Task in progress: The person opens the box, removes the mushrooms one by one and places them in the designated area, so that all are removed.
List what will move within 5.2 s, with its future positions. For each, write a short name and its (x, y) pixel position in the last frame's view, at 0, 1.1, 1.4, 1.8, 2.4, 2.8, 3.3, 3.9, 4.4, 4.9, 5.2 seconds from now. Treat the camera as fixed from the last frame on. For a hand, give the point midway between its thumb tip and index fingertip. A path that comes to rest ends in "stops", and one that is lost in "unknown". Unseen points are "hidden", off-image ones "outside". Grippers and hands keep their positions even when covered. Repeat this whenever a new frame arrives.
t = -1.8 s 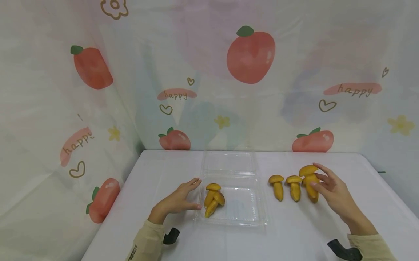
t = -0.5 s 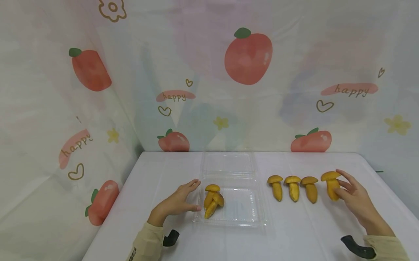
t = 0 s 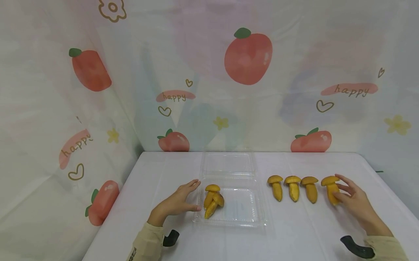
right hand: (341, 179) (337, 184) (337, 183) (337, 183) (340, 180) (334, 177) (310, 176) (289, 183) (271, 189) (253, 193) (243, 196)

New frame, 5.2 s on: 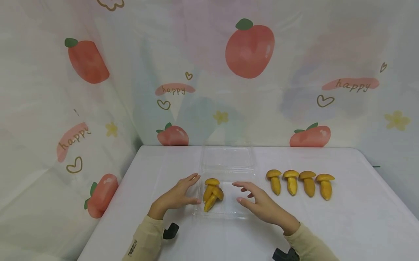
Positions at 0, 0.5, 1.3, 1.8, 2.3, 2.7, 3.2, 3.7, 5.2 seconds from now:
yellow toy mushroom: (213, 198) (213, 198) (213, 198) (214, 199) (217, 198) (220, 193) (228, 185) (238, 180) (261, 185)
right hand: (242, 190) (231, 192) (226, 193) (224, 194) (226, 193) (230, 187) (236, 178) (246, 171) (267, 175)

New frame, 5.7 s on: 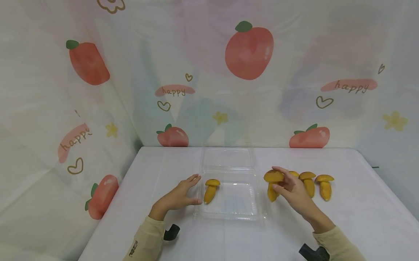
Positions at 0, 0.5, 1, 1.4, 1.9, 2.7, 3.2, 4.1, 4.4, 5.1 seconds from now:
yellow toy mushroom: (273, 183) (285, 177) (294, 179) (302, 179) (311, 182) (325, 184) (333, 186) (342, 184) (345, 184) (347, 184)
right hand: (278, 176) (292, 173) (301, 174) (308, 174) (317, 176) (329, 177) (336, 177) (346, 176) (349, 175) (354, 177)

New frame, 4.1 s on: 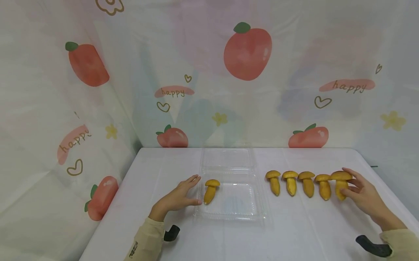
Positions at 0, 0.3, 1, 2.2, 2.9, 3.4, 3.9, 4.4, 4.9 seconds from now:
right hand: (345, 175) (348, 175) (353, 176) (351, 175) (352, 176) (356, 175) (359, 173) (352, 167) (334, 167)

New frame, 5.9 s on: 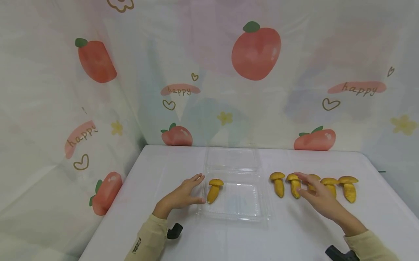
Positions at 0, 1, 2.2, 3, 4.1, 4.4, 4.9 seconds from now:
right hand: (300, 181) (271, 185) (243, 190) (231, 192) (221, 193) stops

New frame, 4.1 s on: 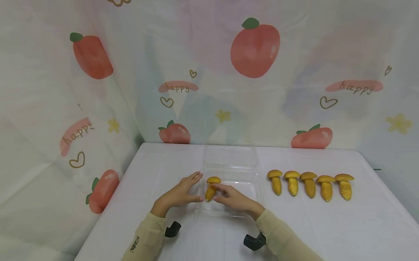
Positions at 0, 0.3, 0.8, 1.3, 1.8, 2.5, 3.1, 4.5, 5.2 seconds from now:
yellow toy mushroom: (211, 188) (211, 187) (212, 188) (215, 187) (221, 184) (230, 183) (238, 181) (269, 178) (280, 176)
right hand: (219, 191) (217, 191) (218, 191) (222, 191) (229, 188) (240, 180) (247, 178) (277, 175) (290, 174)

